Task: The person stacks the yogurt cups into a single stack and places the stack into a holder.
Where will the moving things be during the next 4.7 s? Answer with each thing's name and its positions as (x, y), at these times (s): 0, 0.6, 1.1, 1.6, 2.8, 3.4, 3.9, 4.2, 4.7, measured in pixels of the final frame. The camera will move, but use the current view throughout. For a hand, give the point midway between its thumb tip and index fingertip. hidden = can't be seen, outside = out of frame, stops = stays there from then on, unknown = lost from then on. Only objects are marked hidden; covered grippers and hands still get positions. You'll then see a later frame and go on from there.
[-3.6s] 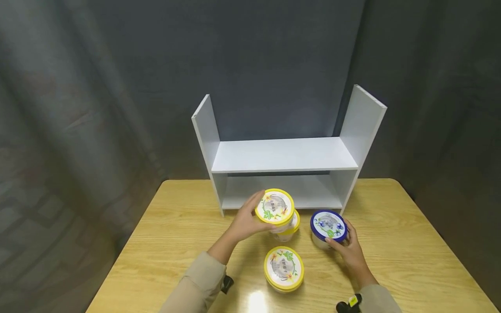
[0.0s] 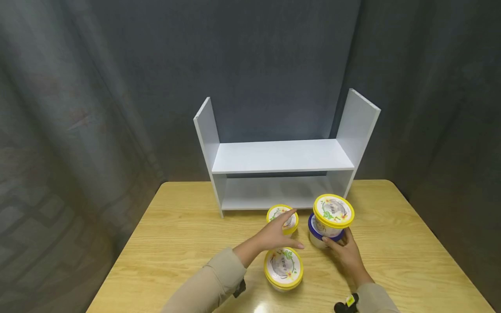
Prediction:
yogurt cup with yellow lid: (283, 269) (283, 269) (283, 269) (284, 267) (284, 267) (286, 262) (290, 247) (292, 238) (299, 218)

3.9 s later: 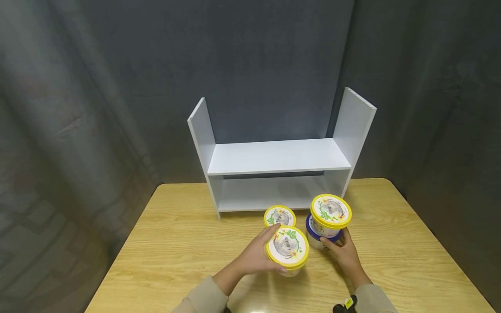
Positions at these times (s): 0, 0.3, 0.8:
yogurt cup with yellow lid: (287, 249) (289, 240) (296, 219)
left hand: (287, 248) (289, 238) (295, 218)

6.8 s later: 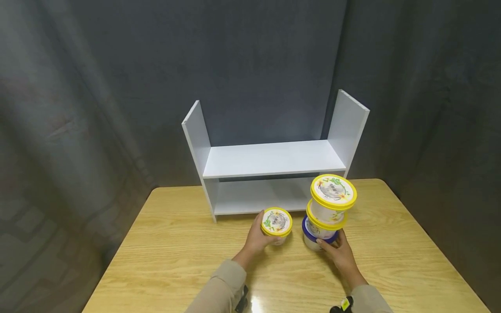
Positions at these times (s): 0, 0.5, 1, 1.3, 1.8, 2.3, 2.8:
yogurt cup with yellow lid: (277, 225) (276, 227) (276, 219) (277, 212) (281, 200) (289, 189) (309, 174)
left hand: (275, 226) (275, 225) (274, 217) (274, 210) (276, 197) (283, 184) (303, 168)

